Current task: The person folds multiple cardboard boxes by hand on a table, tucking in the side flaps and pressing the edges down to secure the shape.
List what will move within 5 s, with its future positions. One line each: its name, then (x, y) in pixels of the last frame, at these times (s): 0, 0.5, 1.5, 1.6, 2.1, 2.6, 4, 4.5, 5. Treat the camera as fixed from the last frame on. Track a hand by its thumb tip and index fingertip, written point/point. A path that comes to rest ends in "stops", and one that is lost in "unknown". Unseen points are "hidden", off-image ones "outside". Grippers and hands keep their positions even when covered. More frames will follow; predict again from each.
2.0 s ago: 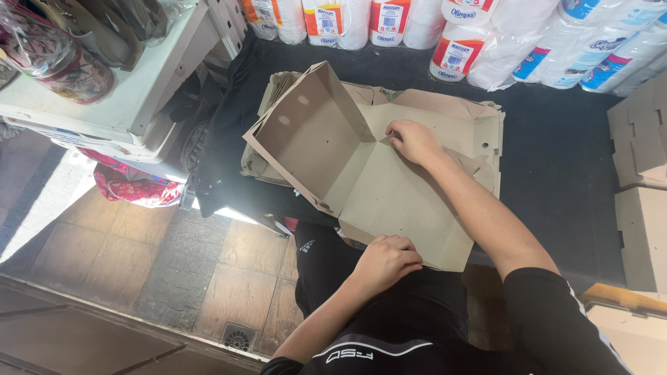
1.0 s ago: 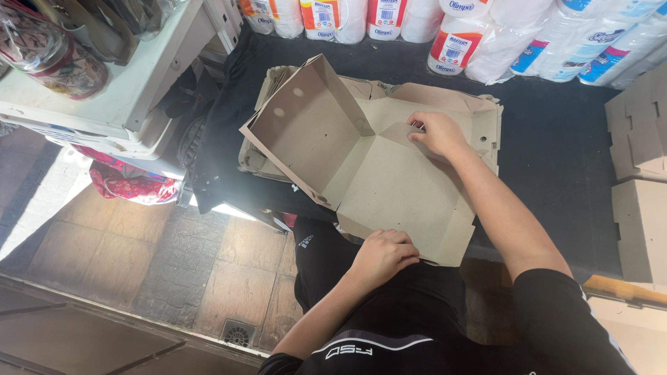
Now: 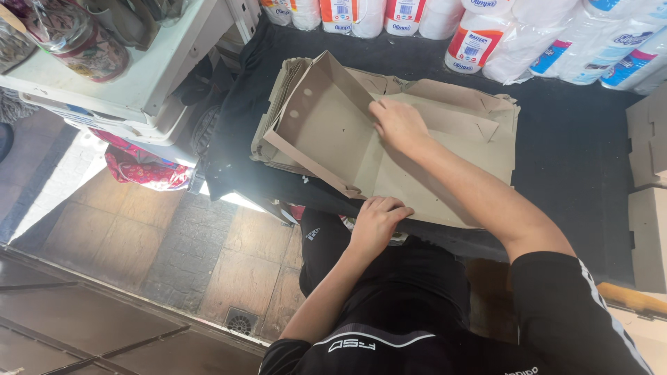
brown cardboard box: (375, 161) (382, 164) (380, 168) (380, 168) (377, 166) (378, 167) (452, 154) (456, 156) (449, 155)
left hand: (400, 215)/(408, 212) (409, 224)/(418, 223) (404, 230)/(419, 227) (404, 230)/(418, 227) (408, 228)/(418, 224) (362, 188)/(363, 180) (338, 173)/(324, 154) (323, 138)/(334, 133) (317, 142)/(325, 150)
right hand: (376, 124)/(376, 116) (377, 114)/(376, 111) (377, 114)/(376, 113) (377, 113)/(376, 112) (373, 116)/(371, 112) (374, 120)/(372, 113) (403, 123)/(400, 120) (405, 124)/(406, 118) (384, 149)/(383, 137)

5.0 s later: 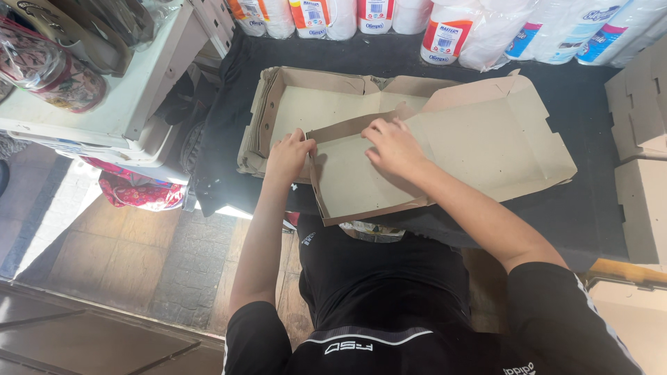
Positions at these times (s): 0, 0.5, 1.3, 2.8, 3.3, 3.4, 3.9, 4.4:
left hand: (301, 149)/(309, 156) (306, 156)/(313, 164) (308, 157)/(312, 160) (303, 179)/(317, 163) (315, 210)/(324, 207) (317, 209)/(325, 207) (323, 210)/(325, 208) (326, 212)/(323, 207)
right hand: (366, 150)/(364, 137) (328, 229)/(323, 213) (327, 229)/(321, 217) (329, 227)/(323, 217) (329, 228)/(326, 221) (330, 230)/(328, 222) (332, 231)/(330, 223) (337, 240)/(333, 235)

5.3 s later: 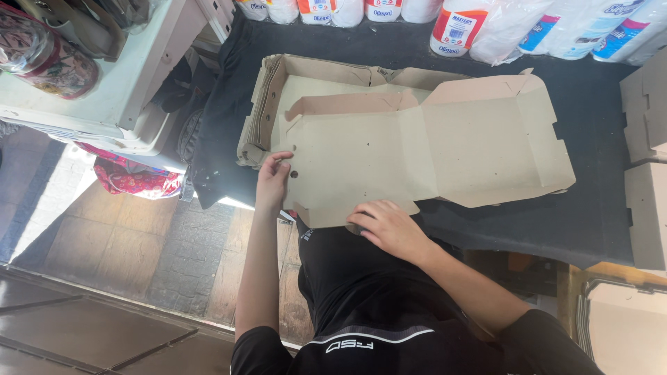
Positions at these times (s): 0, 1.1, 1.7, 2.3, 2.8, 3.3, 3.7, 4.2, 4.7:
brown cardboard box: (422, 149) (382, 131) (388, 123) (395, 125) stops
brown cardboard box: (650, 214) (650, 214) (650, 214) (650, 214) (650, 214) (650, 214) (650, 214) outside outside
left hand: (285, 166)/(289, 155) (292, 184)/(275, 170) (334, 187)/(322, 166) (395, 191)/(393, 166) (394, 195)/(398, 180) (426, 206)/(435, 199) (441, 213)/(451, 205) (439, 212)/(448, 205) (444, 210)/(453, 203)
right hand: (363, 233)/(352, 222) (339, 179)/(325, 170) (339, 196)/(332, 183) (452, 178)/(457, 164) (475, 193)/(482, 179) (622, 219)/(644, 215) (637, 252)/outside outside outside

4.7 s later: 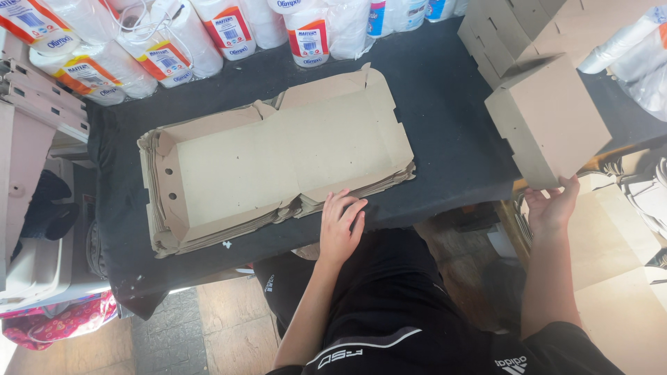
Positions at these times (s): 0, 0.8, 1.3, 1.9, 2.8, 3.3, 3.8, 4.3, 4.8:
brown cardboard box: (552, 120) (448, 147) (379, 153) (336, 166) (316, 192) (304, 208) (298, 207) (301, 197) (261, 164)
left hand: (360, 211)/(365, 202) (368, 217)/(362, 192) (358, 226)/(338, 191) (326, 222)/(305, 199) (297, 237)/(312, 220) (341, 271)/(300, 248) (345, 269)/(299, 229) (298, 257)/(254, 242) (198, 257)/(172, 239)
right hand: (561, 177)/(564, 167) (504, 195)/(492, 171) (463, 182)/(452, 153) (428, 166)/(427, 133) (402, 168)/(399, 130) (396, 155)/(388, 116) (383, 151)/(373, 114) (380, 132)/(382, 102) (353, 151)/(369, 110)

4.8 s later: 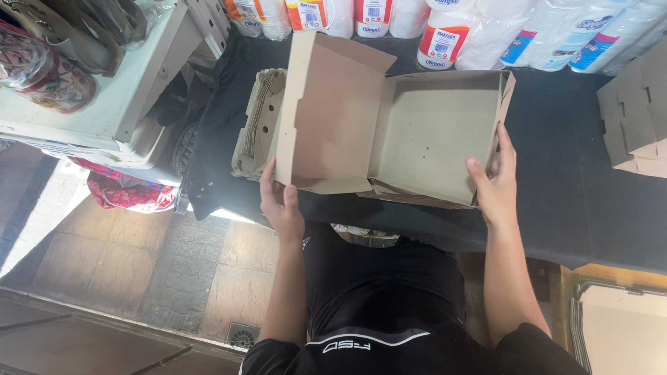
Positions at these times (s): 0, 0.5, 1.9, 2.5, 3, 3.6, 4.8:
brown cardboard box: (388, 127) (379, 128) (380, 144) (375, 146) (381, 135) (376, 140) (390, 129)
left hand: (288, 185)/(271, 161) (273, 170)/(246, 152) (456, 147)/(450, 130) (446, 146)/(454, 129) (446, 214)/(450, 203) (447, 210)/(452, 191) (456, 229)/(459, 174)
right hand: (467, 155)/(499, 124) (470, 164)/(499, 125) (431, 215)/(469, 172) (433, 213)/(470, 166) (428, 227)/(482, 165) (434, 222)/(480, 165) (436, 227)/(481, 163)

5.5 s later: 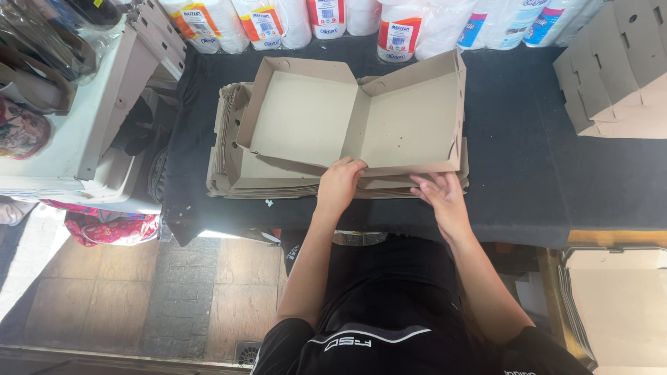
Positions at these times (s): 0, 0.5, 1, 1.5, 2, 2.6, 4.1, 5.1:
brown cardboard box: (357, 120) (371, 138) (373, 142) (376, 149) (375, 148) (372, 149) (360, 152) (361, 152)
left hand: (360, 173)/(365, 171) (390, 191)/(394, 187) (394, 175)/(399, 166) (371, 112)/(368, 97) (367, 114)/(367, 108) (370, 114)/(365, 106) (272, 126)/(273, 126) (272, 123)/(271, 126)
right hand: (421, 185)/(441, 154) (404, 192)/(421, 163) (407, 191)/(421, 174) (399, 206)/(402, 190) (397, 208)/(398, 192) (393, 208)/(396, 192) stops

